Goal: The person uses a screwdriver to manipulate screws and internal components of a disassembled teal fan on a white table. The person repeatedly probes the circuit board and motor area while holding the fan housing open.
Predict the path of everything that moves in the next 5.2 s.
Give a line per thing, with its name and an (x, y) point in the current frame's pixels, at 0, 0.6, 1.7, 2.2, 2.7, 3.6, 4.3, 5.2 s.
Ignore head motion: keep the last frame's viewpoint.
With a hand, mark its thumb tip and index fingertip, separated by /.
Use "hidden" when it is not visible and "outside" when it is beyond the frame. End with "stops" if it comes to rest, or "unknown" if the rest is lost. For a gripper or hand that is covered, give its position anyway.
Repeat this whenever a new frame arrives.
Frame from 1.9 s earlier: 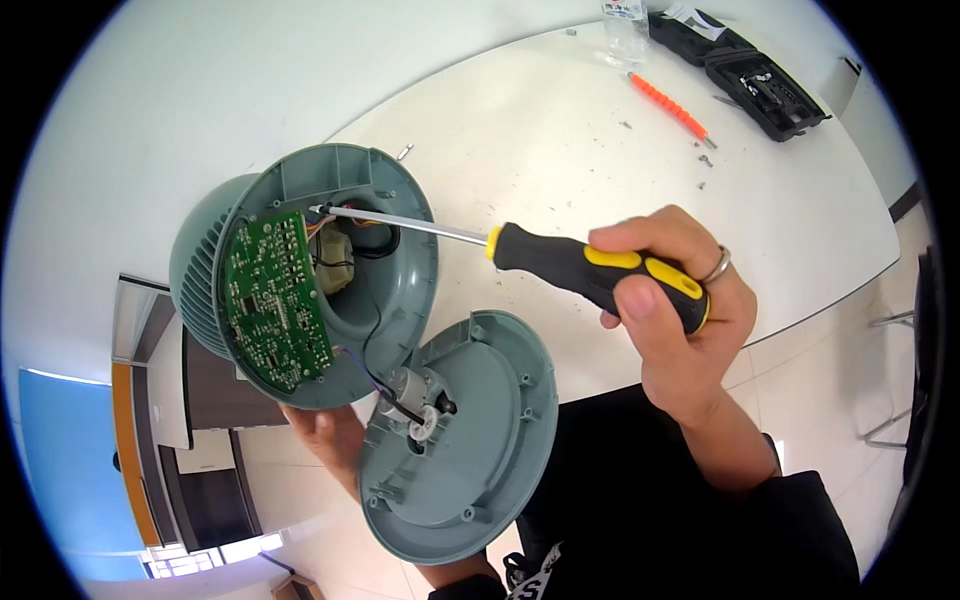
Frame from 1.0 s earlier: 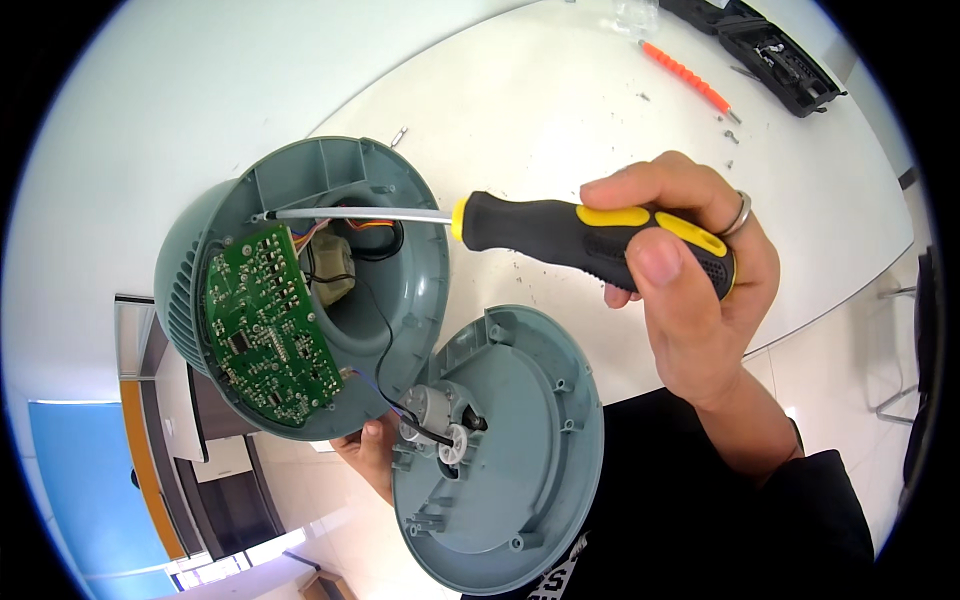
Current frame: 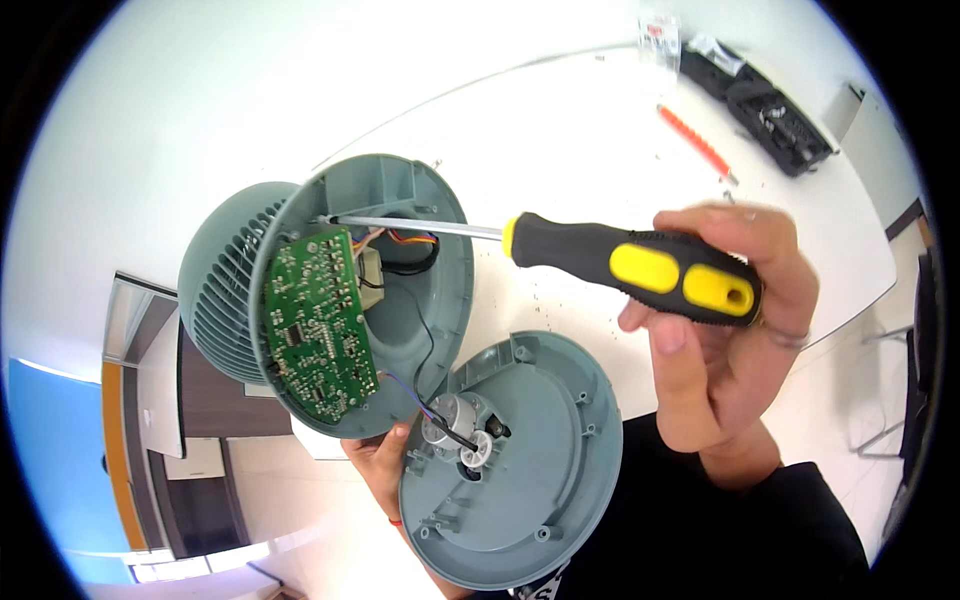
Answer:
black and yellow screwdriver: (558, 246) (589, 221) (586, 200) (593, 201) (588, 194) (565, 209) (532, 203) (532, 229)
teal fan with opened base: (360, 300) (397, 283) (381, 298) (379, 302) (382, 297) (386, 289) (365, 281) (355, 287)
left hand: (403, 424)/(376, 390) (428, 408)/(409, 367) (420, 412)/(393, 364) (417, 416)/(396, 372) (418, 414)/(402, 374) (419, 411)/(401, 365) (402, 400)/(381, 365) (401, 401)/(370, 362)
right hand: (662, 328)/(714, 199) (701, 266)/(772, 144) (716, 257)/(718, 152) (679, 222)/(643, 202) (628, 187)/(593, 204) (616, 215)/(600, 236) (593, 227)/(559, 171) (564, 201)/(606, 162)

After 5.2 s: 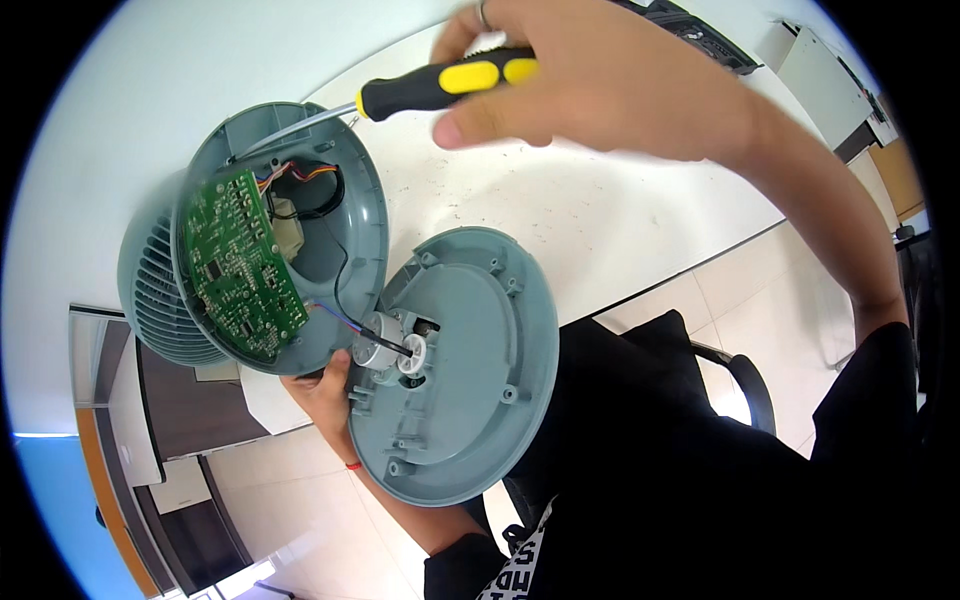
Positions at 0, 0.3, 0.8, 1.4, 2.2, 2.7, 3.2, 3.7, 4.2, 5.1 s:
black and yellow screwdriver: (399, 94) (374, 103) (369, 124) (395, 65) (383, 89) (394, 77) (404, 73) (410, 83) (415, 77) (439, 94)
teal fan with opened base: (282, 243) (277, 248) (270, 254) (287, 233) (284, 238) (287, 239) (292, 237) stops
left hand: (339, 350)/(306, 318) (338, 350)/(307, 320) (330, 355)/(302, 327) (343, 346)/(319, 317) (346, 344)/(320, 313) (349, 344)/(322, 311) (352, 344)/(324, 310) (357, 346)/(332, 305) stops
right hand: (417, 59)/(459, 32) (440, 82)/(484, 109) (432, 120)/(459, 132) (447, 120)/(435, 97) (451, 104)/(413, 42) (447, 100)/(422, 50) (452, 77)/(420, 45) (445, 110)/(444, 101) (440, 101)/(459, 91) (474, 123)/(449, 71)

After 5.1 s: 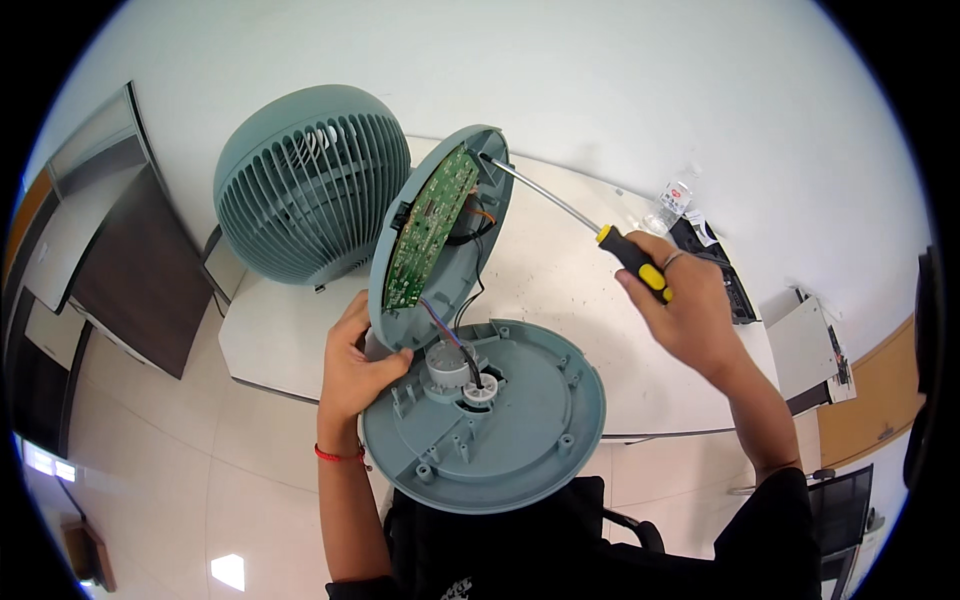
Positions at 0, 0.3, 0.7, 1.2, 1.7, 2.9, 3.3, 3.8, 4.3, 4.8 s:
teal fan with opened base: (432, 243) (432, 243) (433, 243) (434, 242) (434, 242) (418, 243) (413, 244) (410, 245) (414, 243) (425, 245)
left hand: (405, 355)/(407, 309) (404, 356)/(407, 311) (405, 355)/(408, 310) (408, 355)/(411, 309) (407, 355)/(408, 311) (393, 355)/(391, 319) (392, 357)/(387, 319) (392, 357)/(386, 317) (394, 357)/(390, 320) (405, 356)/(406, 318)
right hand: (626, 277)/(632, 240) (635, 267)/(628, 260) (645, 260)/(616, 272) (637, 284)/(630, 246) (674, 245)/(610, 246) (653, 241)/(621, 258) (651, 260)/(621, 254) (657, 248)/(621, 259) (667, 245)/(640, 241) (650, 277)/(637, 267)

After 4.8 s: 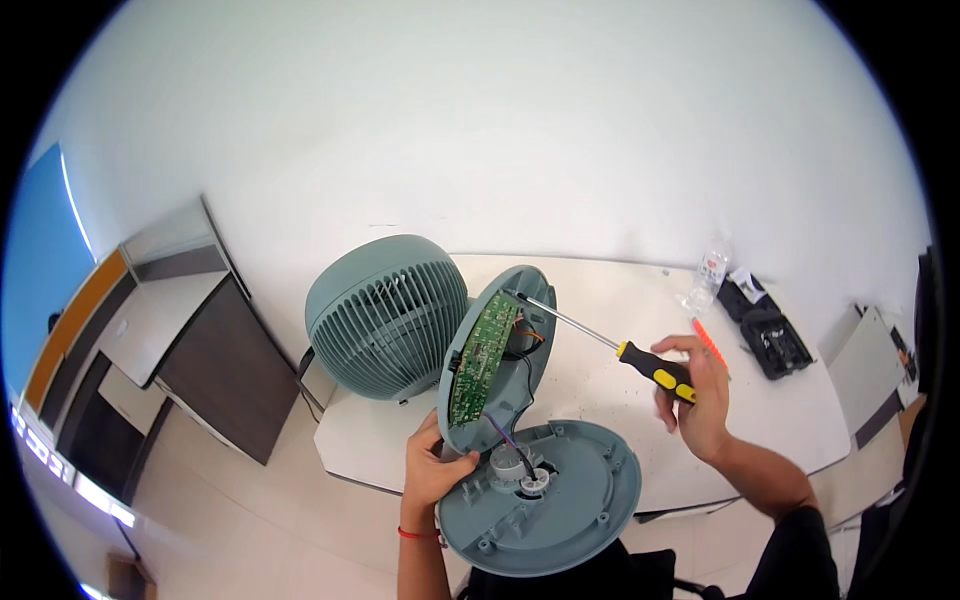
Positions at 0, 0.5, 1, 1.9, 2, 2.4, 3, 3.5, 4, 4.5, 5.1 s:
right hand: (672, 367)/(662, 360) (671, 379)/(685, 353) (690, 362)/(725, 321) (683, 377)/(717, 331) (676, 378)/(719, 331) (681, 377)/(713, 330) (680, 382)/(708, 338) (667, 394)/(711, 334) (681, 384)/(710, 341) (680, 387)/(706, 345) (665, 398)/(686, 372)

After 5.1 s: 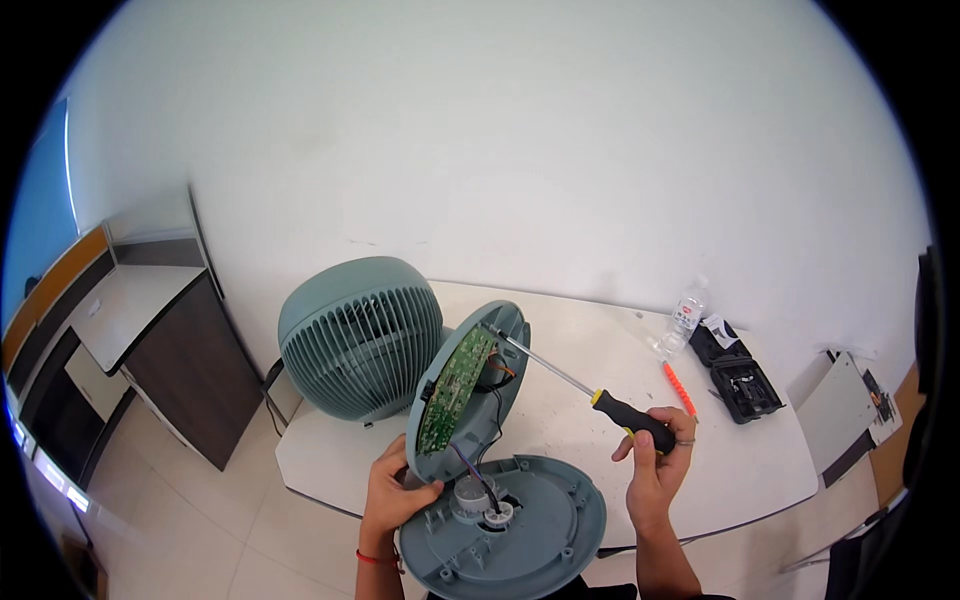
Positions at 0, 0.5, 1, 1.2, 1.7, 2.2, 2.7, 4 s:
black and yellow screwdriver: (614, 408) (618, 407) (634, 441) (608, 485) (574, 496) (568, 494) (562, 499) (562, 505)
left hand: (440, 484)/(441, 451) (440, 486)/(441, 452) (435, 490)/(428, 440) (416, 481)/(396, 420) (418, 481)/(406, 440) (419, 481)/(407, 441) (423, 484)/(412, 437) (422, 483)/(421, 448)
right hand: (633, 439)/(655, 414) (637, 435)/(660, 416) (661, 454)/(676, 434) (643, 492)/(665, 468) (604, 516)/(630, 491) (597, 514)/(623, 489) (594, 519)/(618, 492) (600, 532)/(621, 495)

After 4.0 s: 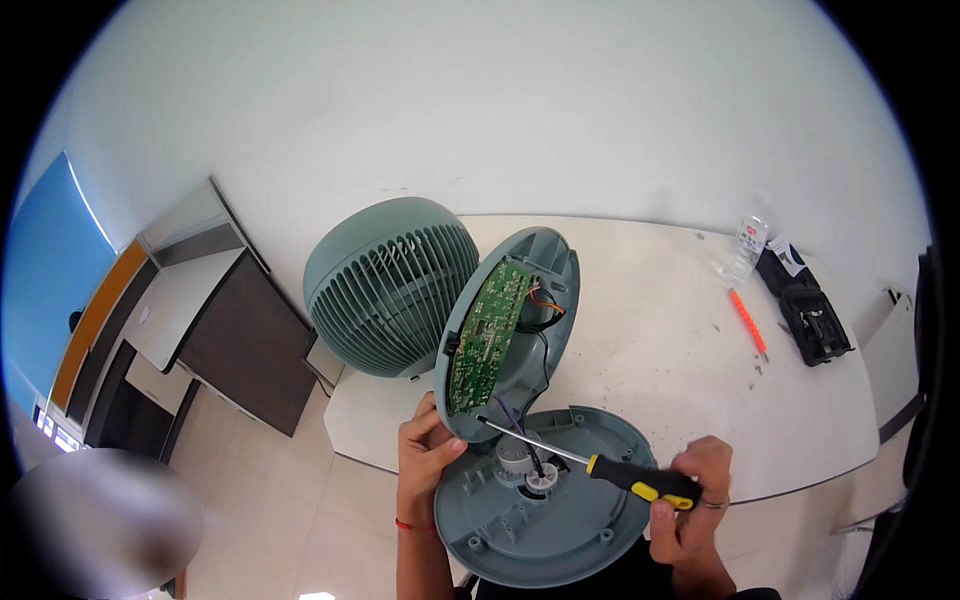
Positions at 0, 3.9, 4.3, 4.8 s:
black and yellow screwdriver: (612, 471) (649, 450) (609, 469) (606, 482)
teal fan with opened base: (499, 336) (523, 342) (506, 333) (503, 336)
left hand: (464, 442)/(464, 401) (494, 434)/(493, 400) (473, 434)/(469, 396) (472, 439)/(465, 400)
right hand: (652, 504)/(678, 462) (685, 490)/(710, 434) (637, 509)/(659, 463) (639, 523)/(656, 489)

